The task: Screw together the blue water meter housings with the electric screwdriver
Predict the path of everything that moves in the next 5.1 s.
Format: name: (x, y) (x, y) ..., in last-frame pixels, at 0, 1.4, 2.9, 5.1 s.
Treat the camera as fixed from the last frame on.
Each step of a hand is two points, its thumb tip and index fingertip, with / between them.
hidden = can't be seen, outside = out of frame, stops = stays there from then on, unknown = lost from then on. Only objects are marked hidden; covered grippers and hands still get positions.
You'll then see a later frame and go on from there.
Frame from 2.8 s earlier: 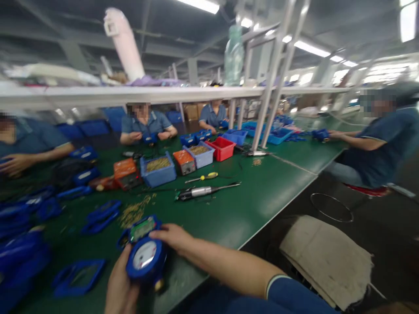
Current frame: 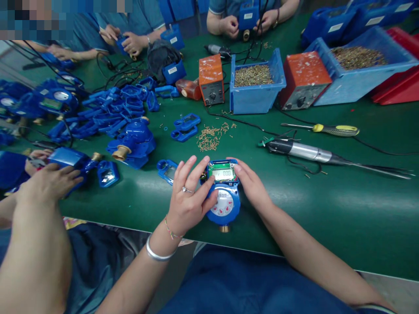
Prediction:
left hand: (216, 191)/(219, 179) (226, 192)/(234, 179) (212, 176)/(207, 165) unknown

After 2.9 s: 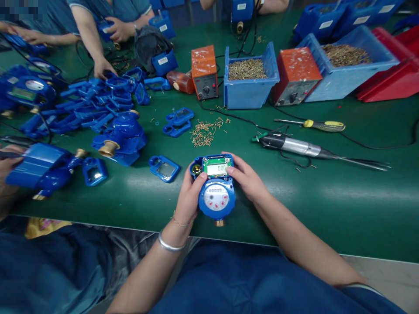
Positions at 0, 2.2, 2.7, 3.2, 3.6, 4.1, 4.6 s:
blue water meter with white dial and LCD: (216, 188) hidden hidden (213, 196) (212, 191) (212, 186) (214, 188)

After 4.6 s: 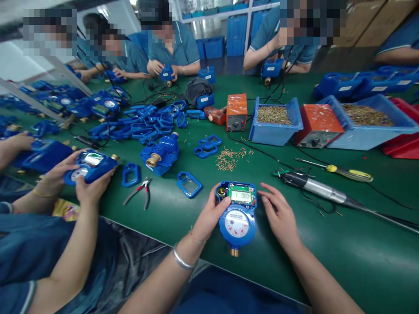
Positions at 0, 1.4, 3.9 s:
blue water meter with white dial and LCD: (236, 216) (236, 217) (197, 121)
left hand: (229, 197)/(223, 184) (226, 215)/(231, 211) (153, 159)/(158, 162)
right hand: (265, 200)/(257, 194) (260, 199)/(254, 199) (208, 193)/(205, 185)

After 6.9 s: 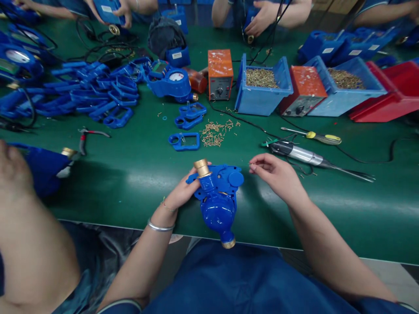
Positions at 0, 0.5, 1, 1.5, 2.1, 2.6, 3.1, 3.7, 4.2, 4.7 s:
blue water meter housing with brass ends: (217, 199) (217, 199) (217, 199) (217, 198) (217, 198) (216, 198) (216, 197) (227, 198) (232, 199) (232, 198)
silver and black electric screwdriver: (301, 154) (301, 154) (301, 154) (301, 154) (301, 154) (301, 154) (296, 152) outside hidden hidden
left hand: (207, 176)/(211, 164) (206, 176)/(210, 164) (205, 177)/(210, 163) (205, 176)/(210, 163) (205, 177)/(210, 163) (205, 176)/(210, 162) (203, 175)/(208, 162) (209, 180)/(209, 165) (214, 183)/(210, 169) (214, 184)/(212, 169)
right hand: (251, 166)/(250, 164) (238, 168)/(238, 170) (237, 161)/(237, 157) (237, 135)/(236, 137) (236, 194)/(239, 198) (232, 191)/(238, 197) (299, 158)/(303, 144) (411, 133)/(392, 113) unknown

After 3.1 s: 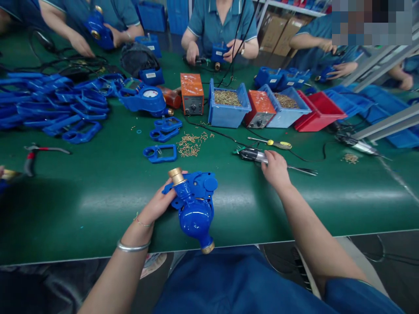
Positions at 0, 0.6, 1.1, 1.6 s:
blue water meter housing with brass ends: (194, 205) (205, 204) (210, 204) (210, 203)
silver and black electric screwdriver: (261, 157) (325, 139) hidden hidden
left hand: (181, 185)/(185, 171) (187, 189)/(186, 174) (191, 191)/(188, 178) (191, 191)/(189, 178)
right hand: (263, 162)/(264, 150) (318, 138)/(309, 126) unknown

